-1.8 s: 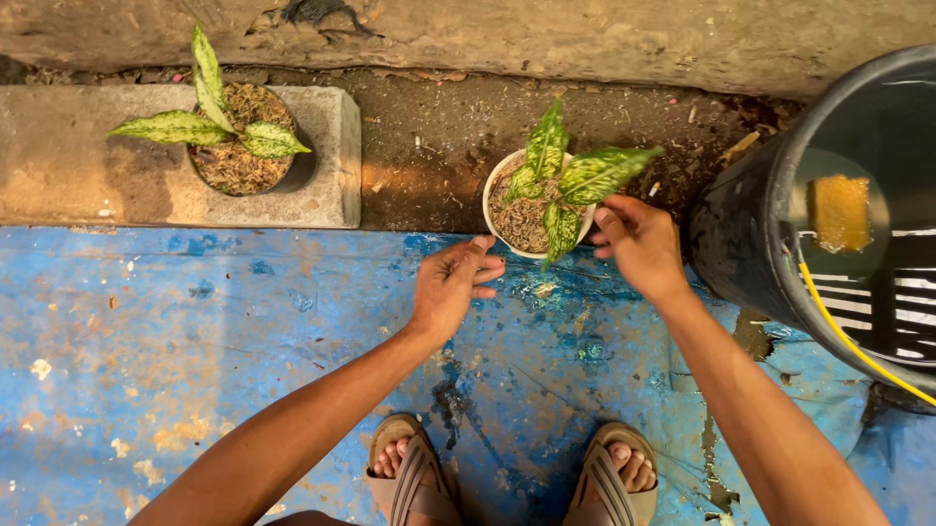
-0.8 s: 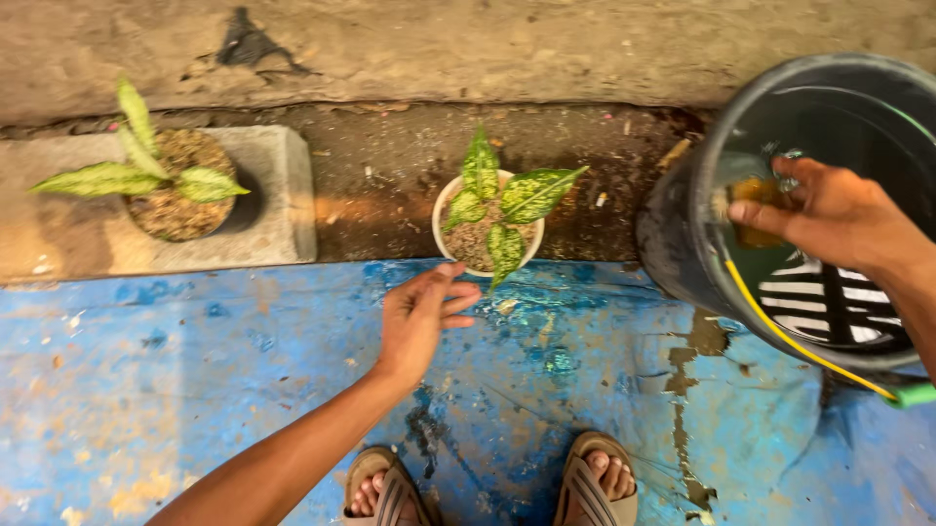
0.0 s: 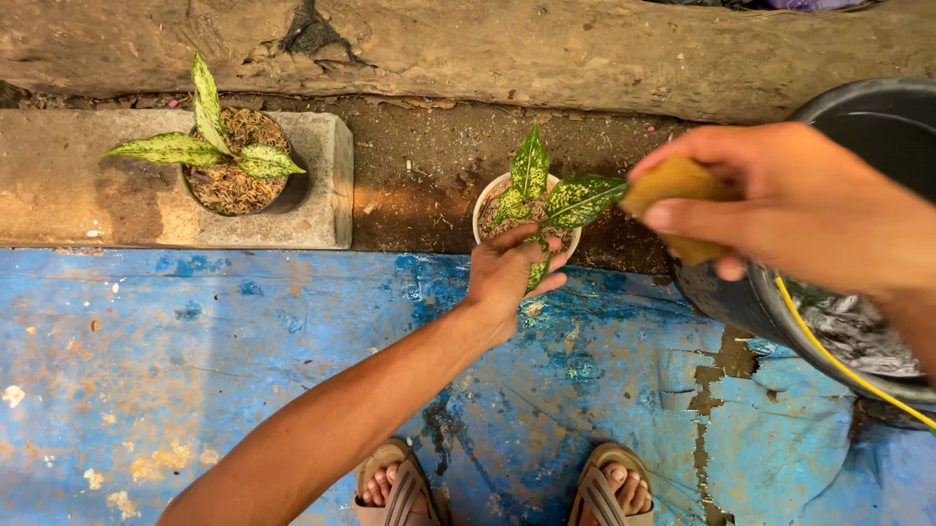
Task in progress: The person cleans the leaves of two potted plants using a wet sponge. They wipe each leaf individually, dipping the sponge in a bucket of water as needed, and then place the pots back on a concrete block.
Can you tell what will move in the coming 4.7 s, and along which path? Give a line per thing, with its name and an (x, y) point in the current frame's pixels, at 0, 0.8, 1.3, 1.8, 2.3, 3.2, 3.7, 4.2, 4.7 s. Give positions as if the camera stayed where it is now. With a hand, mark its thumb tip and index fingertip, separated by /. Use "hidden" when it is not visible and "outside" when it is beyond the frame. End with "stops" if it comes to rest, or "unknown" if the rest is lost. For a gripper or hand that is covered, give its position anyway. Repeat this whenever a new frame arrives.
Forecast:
yellow sponge: (682, 205) (545, 223) (565, 225) (541, 223) (557, 227) (529, 243) (513, 266) (545, 310) (613, 289)
left hand: (539, 249)/(539, 226) (536, 236)/(542, 222) (530, 236)/(544, 225) (529, 246)/(536, 227) (537, 251)/(538, 226) (502, 231)/(521, 241) (483, 227)/(522, 233) (519, 253)/(520, 219) (563, 281)/(543, 246)
right hand: (655, 218)/(649, 197) (534, 232)/(524, 198) (560, 236)/(543, 191) (574, 251)/(545, 210) (579, 243)/(562, 207) (566, 277)/(529, 249) (556, 288)/(524, 275) (575, 322)/(551, 315) (643, 304)/(627, 283)

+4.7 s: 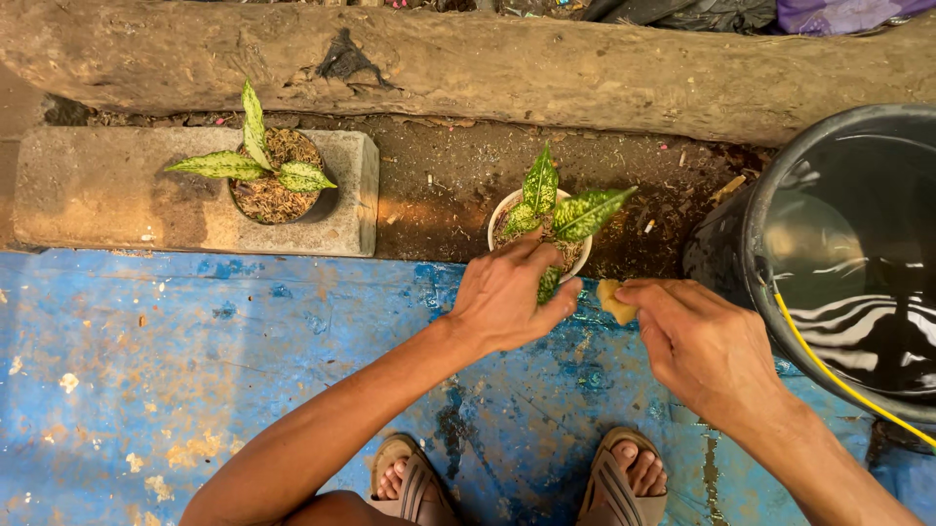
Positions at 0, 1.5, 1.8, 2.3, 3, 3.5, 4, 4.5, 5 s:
yellow sponge: (616, 300) (514, 310) (571, 300) (579, 300) (587, 301) (579, 327) (628, 251) (514, 257) (520, 261)
left hand: (569, 291)/(552, 257) (522, 259)/(532, 236) (522, 257)/(535, 232) (490, 259)/(500, 249) (480, 200)/(497, 208) (469, 201)/(469, 199) (556, 230)/(560, 243) (541, 274)/(545, 250) (526, 276)/(540, 251)
right hand: (643, 313)/(627, 293) (541, 323)/(518, 310) (590, 300)/(580, 293) (613, 236)/(623, 243) (593, 285)/(588, 258) (583, 318)/(585, 295) (637, 260)/(629, 231) (553, 270)/(527, 248) (565, 276)/(534, 259)

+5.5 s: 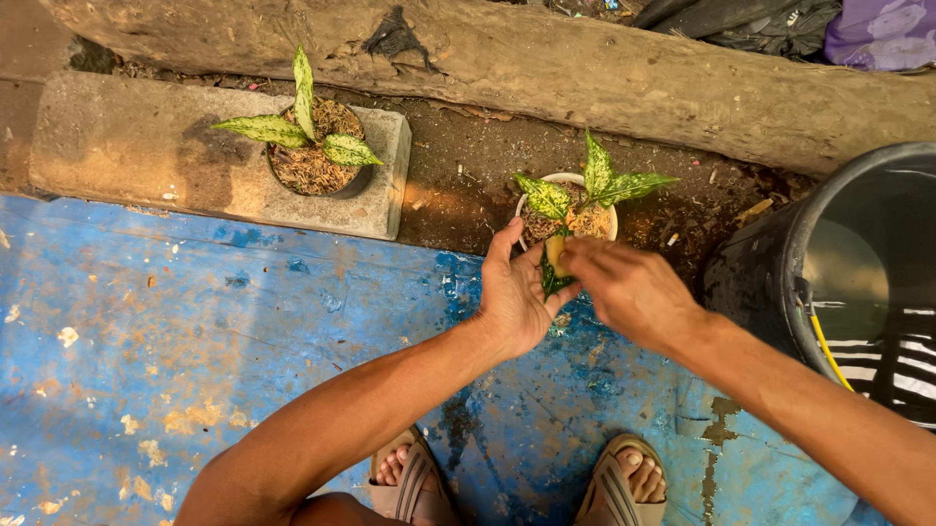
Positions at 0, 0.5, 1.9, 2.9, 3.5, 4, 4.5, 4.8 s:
yellow sponge: (557, 254) (538, 279) (634, 226) (546, 235) (571, 251) (589, 242) (539, 277) (571, 302)
left hand: (513, 223)/(572, 242) (536, 224)/(550, 236) (592, 270)/(561, 243) (557, 266)/(568, 230) (549, 268)/(544, 223) (551, 268)/(566, 235) (557, 243)/(546, 226) (564, 255)/(556, 214)
right hand: (594, 289)/(566, 266) (575, 317)/(557, 305) (657, 229)/(650, 211) (584, 257)/(561, 231) (591, 262)/(577, 246) (598, 255)/(594, 251) (572, 301)/(552, 281) (595, 308)/(580, 293)

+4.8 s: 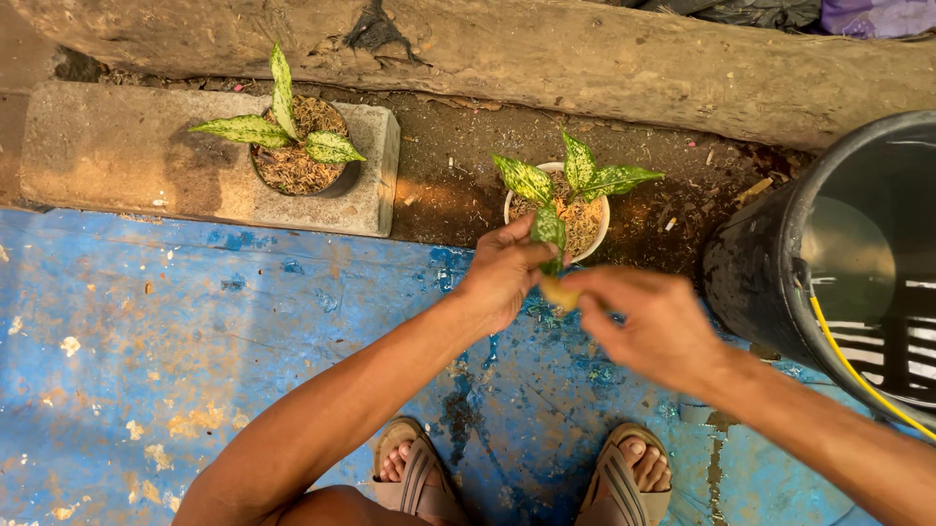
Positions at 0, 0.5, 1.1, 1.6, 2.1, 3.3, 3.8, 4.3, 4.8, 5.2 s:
yellow sponge: (560, 292) (703, 152) (638, 192) (604, 213) (616, 262) (567, 257) (585, 246) (570, 243) (566, 258) (550, 317)
left hand: (554, 245)/(545, 204) (504, 248)/(510, 235) (529, 257)/(521, 226) (514, 237)/(518, 231) (504, 194)/(501, 191) (567, 275)/(559, 237) (566, 283)/(565, 238) (563, 286)/(567, 239) (536, 233)/(567, 238) (556, 252)/(559, 239)
right hand: (584, 298)/(568, 282) (671, 177)/(668, 141) (620, 238)/(608, 237) (604, 232)/(612, 242) (604, 279)/(610, 266) (599, 273)/(569, 247) (601, 256)/(583, 234) (597, 264)/(571, 231) (602, 285)/(566, 249) (578, 329)/(545, 305)

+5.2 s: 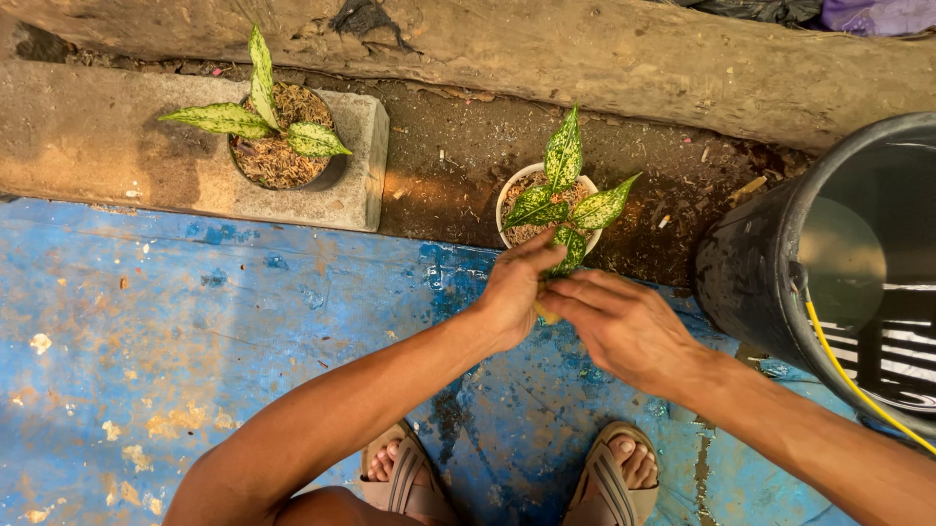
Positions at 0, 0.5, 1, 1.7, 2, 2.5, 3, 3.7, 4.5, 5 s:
yellow sponge: (547, 310) (637, 259) (599, 226) (568, 235) (551, 251) (591, 279) (616, 263) (640, 248) (629, 296) (629, 247)
left hand: (553, 242)/(556, 229) (559, 263)/(582, 229) (554, 237)/(562, 209) (544, 223)/(559, 221) (543, 217)/(558, 228) (550, 240)/(551, 215) (565, 274)/(571, 234) (516, 232)/(515, 218) (534, 260)/(549, 250) (561, 242)/(571, 237)
right hand: (575, 323)/(542, 298) (667, 267)/(642, 241) (617, 239)/(605, 219) (597, 253)/(584, 242) (583, 270)/(563, 253) (613, 292)/(605, 288) (658, 221)/(654, 215) (614, 229)/(623, 206) (631, 290)/(634, 281) (643, 259)/(632, 226)

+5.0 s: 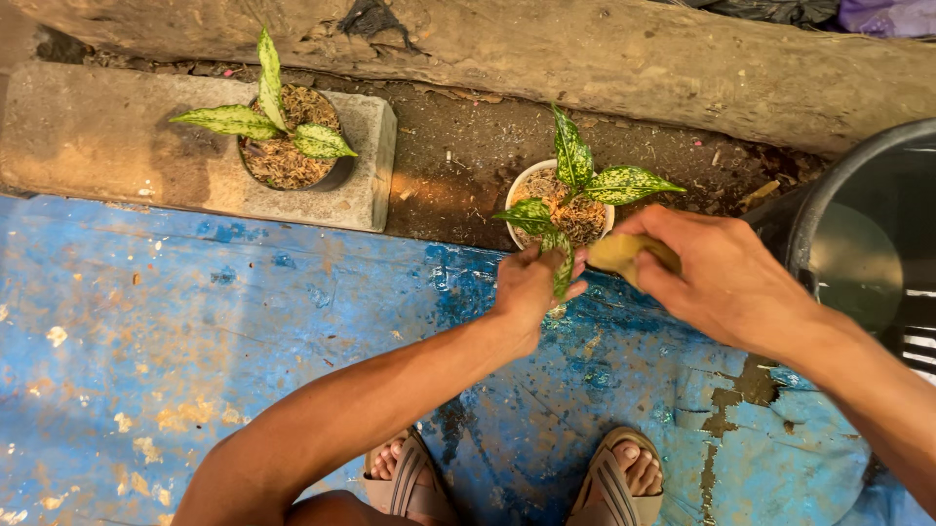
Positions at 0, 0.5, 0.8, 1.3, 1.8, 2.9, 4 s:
yellow sponge: (626, 256) (555, 239) (546, 242) (536, 274) (572, 314) (566, 217) (656, 261)
left hand: (561, 250)/(571, 245) (557, 266)/(566, 245) (534, 255)/(554, 240) (518, 223)/(556, 235) (546, 249)/(547, 230) (538, 247)/(543, 224) (519, 224)/(540, 217)
right hand: (640, 268)/(630, 235) (589, 264)/(565, 232) (579, 275)/(550, 249) (574, 282)/(543, 265) (602, 318)/(576, 311) (584, 243)/(577, 215) (672, 264)/(651, 252)

